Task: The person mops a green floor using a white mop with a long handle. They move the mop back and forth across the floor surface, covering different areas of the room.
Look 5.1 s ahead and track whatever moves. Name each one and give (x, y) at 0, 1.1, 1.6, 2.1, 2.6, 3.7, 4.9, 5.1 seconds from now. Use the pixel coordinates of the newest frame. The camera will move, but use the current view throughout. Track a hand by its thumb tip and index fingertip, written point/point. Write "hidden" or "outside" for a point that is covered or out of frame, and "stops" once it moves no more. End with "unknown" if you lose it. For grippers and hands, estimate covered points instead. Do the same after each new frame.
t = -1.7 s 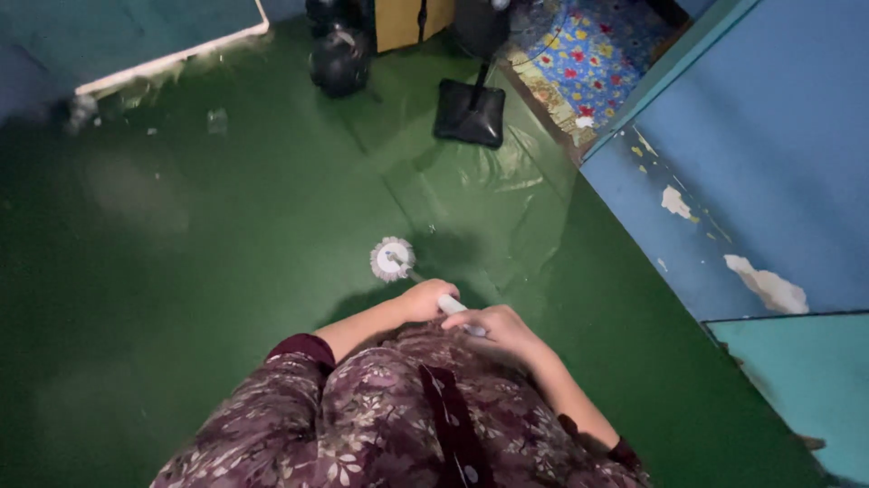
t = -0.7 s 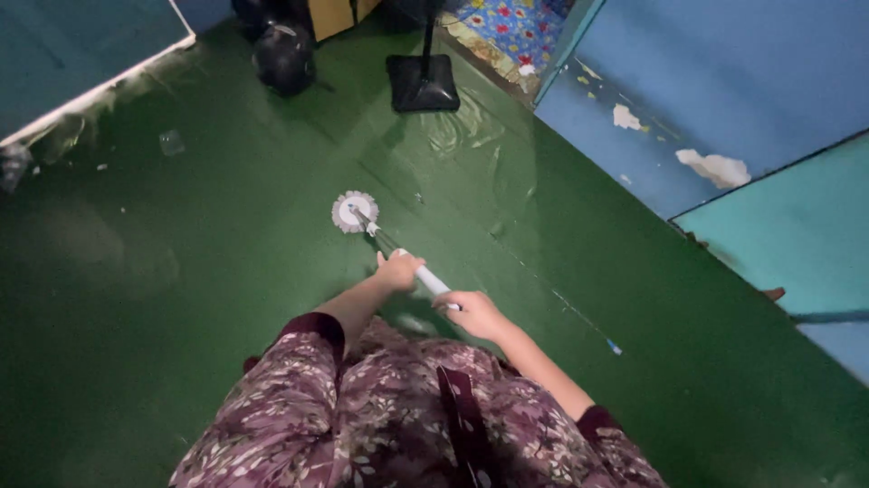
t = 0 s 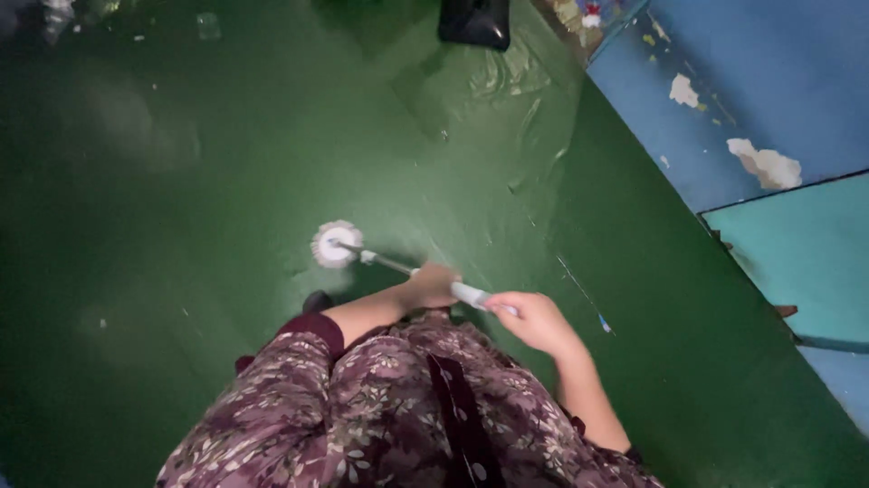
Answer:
white long-handled spin mop: (396, 266) (424, 283) (353, 230) (424, 281) (397, 254) (345, 216) (361, 222) (362, 209)
left hand: (458, 299)/(453, 289) (467, 325)/(485, 316) (392, 269)/(398, 264) (471, 327)/(488, 317) (429, 297)/(434, 289) (383, 303)/(387, 263) (363, 303)/(358, 264) (370, 297)/(366, 258)
right hand: (496, 313)/(483, 307) (525, 352)/(512, 341) (416, 309)/(408, 298) (520, 357)/(506, 338) (458, 338)/(448, 324) (390, 289)/(388, 274) (408, 275)/(397, 270) (403, 279)/(393, 277)

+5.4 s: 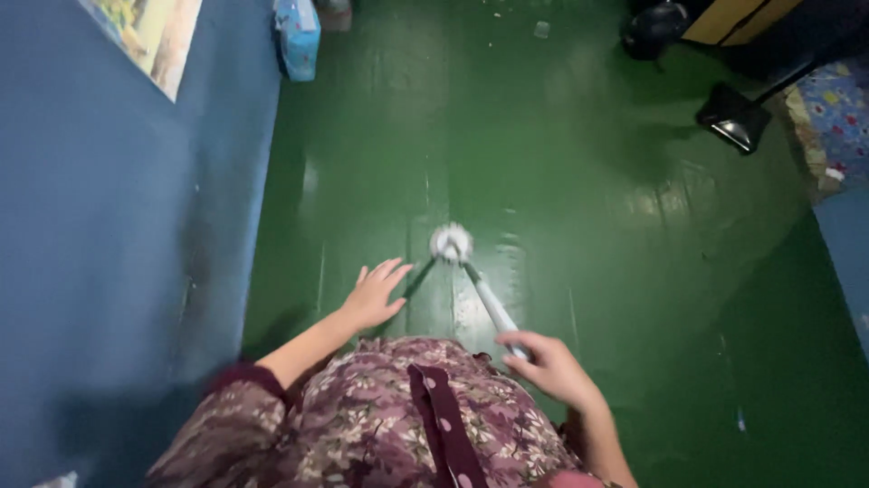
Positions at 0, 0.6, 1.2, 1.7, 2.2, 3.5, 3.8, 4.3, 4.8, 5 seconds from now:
white long-handled spin mop: (477, 281) (454, 259) (478, 255) (509, 170) (482, 166) (468, 240) (483, 227) (465, 181) (428, 239) (425, 222)
left hand: (402, 303)/(411, 267) (355, 331)/(367, 295) (364, 318)/(365, 280) (381, 290)/(372, 254) (346, 320)/(333, 285) (362, 258)/(358, 227) (360, 264)/(353, 234) (354, 256)/(354, 226) (338, 238)/(343, 211) (342, 262)/(349, 236)
right hand: (505, 366)/(495, 343) (428, 330)/(430, 318) (525, 347)/(521, 325) (540, 187)/(536, 179) (485, 219)/(485, 212) (517, 272)/(514, 266) (576, 230)/(566, 232) (574, 182)/(572, 175) (451, 336)/(448, 320) (445, 301)/(444, 294)

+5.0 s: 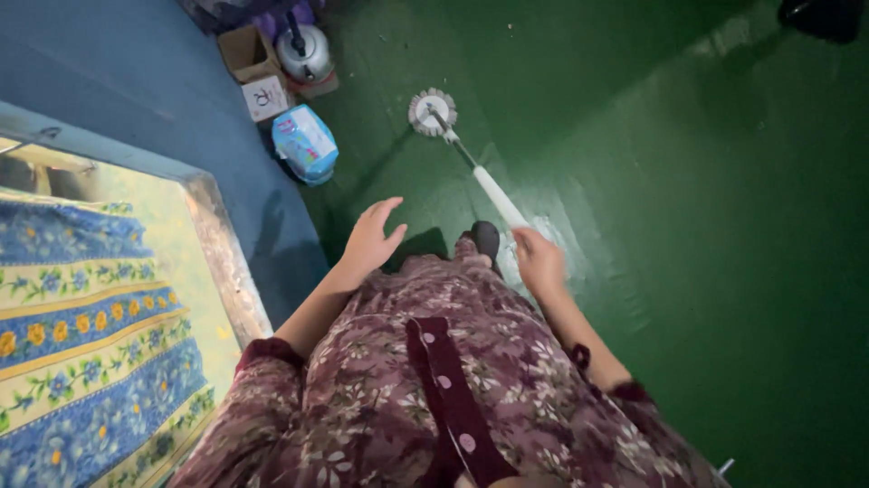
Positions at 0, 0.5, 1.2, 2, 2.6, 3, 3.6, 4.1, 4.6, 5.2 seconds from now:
white long-handled spin mop: (472, 164) (487, 65) (482, 100) (522, 196) (547, 201) (626, 251) (551, 171) (561, 235) (526, 197) (591, 242)
left hand: (403, 228)/(401, 200) (419, 230)/(409, 206) (425, 234)/(422, 211) (448, 241)/(455, 221) (527, 246)/(532, 229) (533, 257)/(537, 239) (539, 246)/(541, 227) (566, 274)/(585, 239) (550, 243)/(560, 237) (613, 302)/(610, 295)
right hand: (517, 239)/(514, 232) (509, 132)/(507, 123) (511, 161)/(504, 158) (584, 257)/(591, 244) (609, 288)/(599, 277) (744, 341)/(726, 306) (571, 234)/(564, 224) (657, 292)/(638, 258) (602, 247)/(589, 238) (672, 302)/(653, 298)

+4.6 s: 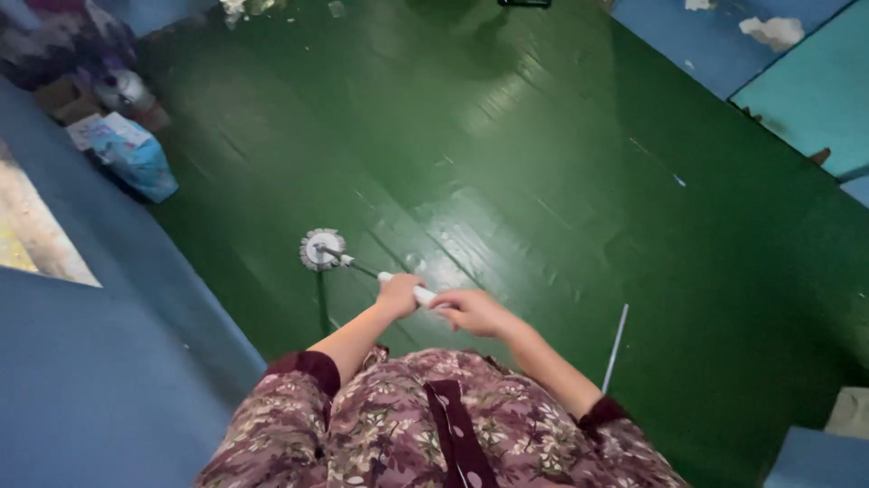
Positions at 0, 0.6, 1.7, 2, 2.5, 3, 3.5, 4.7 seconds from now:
white long-handled spin mop: (372, 274) (433, 305) (441, 291) (419, 286) (367, 267) (388, 287) (348, 245) (417, 259)
left hand: (417, 299)/(425, 289) (478, 342)/(475, 336) (477, 329)/(501, 319) (460, 319)/(477, 308) (430, 288)/(432, 282) (442, 315)/(459, 309) (405, 279)/(408, 265) (471, 291)/(483, 281)
right hand: (440, 311)/(428, 305) (496, 355)/(482, 356) (513, 359)/(508, 337) (490, 333)/(485, 322) (445, 329)/(445, 300) (443, 373)/(427, 360) (413, 309)/(407, 304) (478, 334)/(473, 318)

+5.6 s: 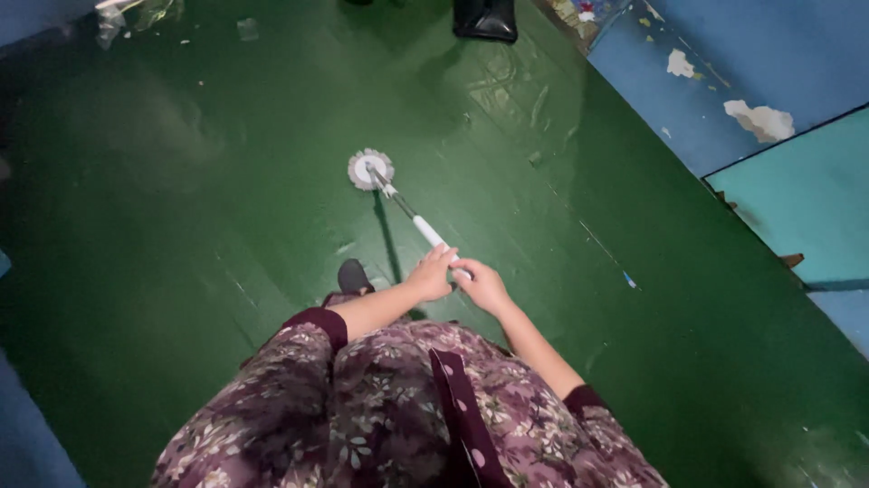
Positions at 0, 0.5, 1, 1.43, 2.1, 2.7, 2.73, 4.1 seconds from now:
white long-handled spin mop: (411, 214) (453, 251) (445, 212) (500, 286) (518, 267) (427, 160) (426, 158) (485, 255)
left hand: (453, 287)/(456, 250) (409, 280)/(408, 240) (438, 293)/(445, 254) (438, 297)/(442, 256) (473, 284)/(464, 250) (456, 274)/(439, 243) (453, 273)/(436, 242) (414, 298)/(405, 265)
right hand: (455, 275)/(450, 265) (516, 331)/(504, 310) (494, 265)/(491, 256) (553, 349)/(533, 333) (600, 331)/(577, 299) (468, 196)/(468, 183) (466, 191)/(467, 181) (554, 321)/(545, 313)

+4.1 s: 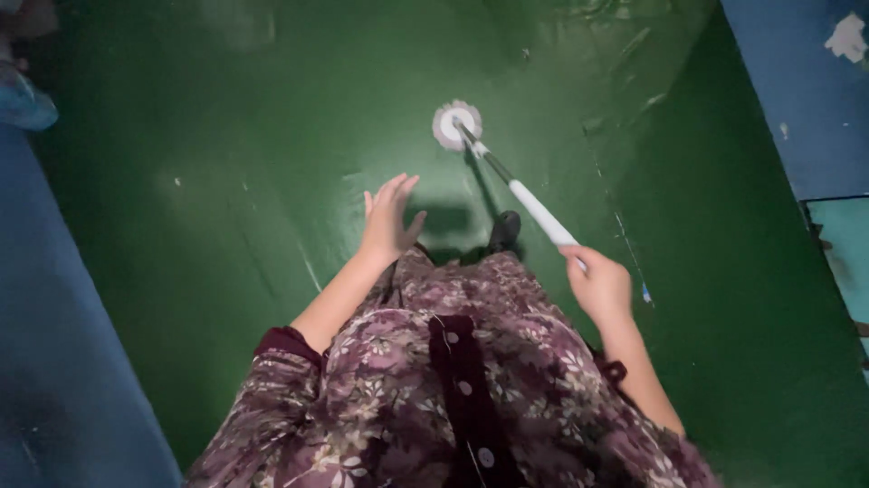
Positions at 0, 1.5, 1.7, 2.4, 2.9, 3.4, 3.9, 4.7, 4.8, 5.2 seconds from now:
white long-handled spin mop: (509, 179) (499, 98) (509, 131) (461, 71) (504, 138) (497, 54) outside (484, 173) (470, 198) (454, 162)
left hand: (421, 217)/(416, 178) (403, 255)/(387, 224) (407, 253)/(391, 220) (397, 263)/(378, 235) (365, 270)/(340, 242) (368, 283)/(343, 257) (389, 282)/(366, 264) (396, 255)/(394, 224) (394, 257)/(394, 227) (382, 249)/(379, 219)
right hand: (571, 263)/(562, 253) (523, 168)/(525, 164) (562, 206)/(564, 194) (504, 136)/(497, 129) (591, 197)/(579, 183) (540, 109)/(531, 106) (493, 70)/(498, 63) (554, 267)/(555, 246) (547, 301)/(548, 275) (520, 238)/(521, 221)

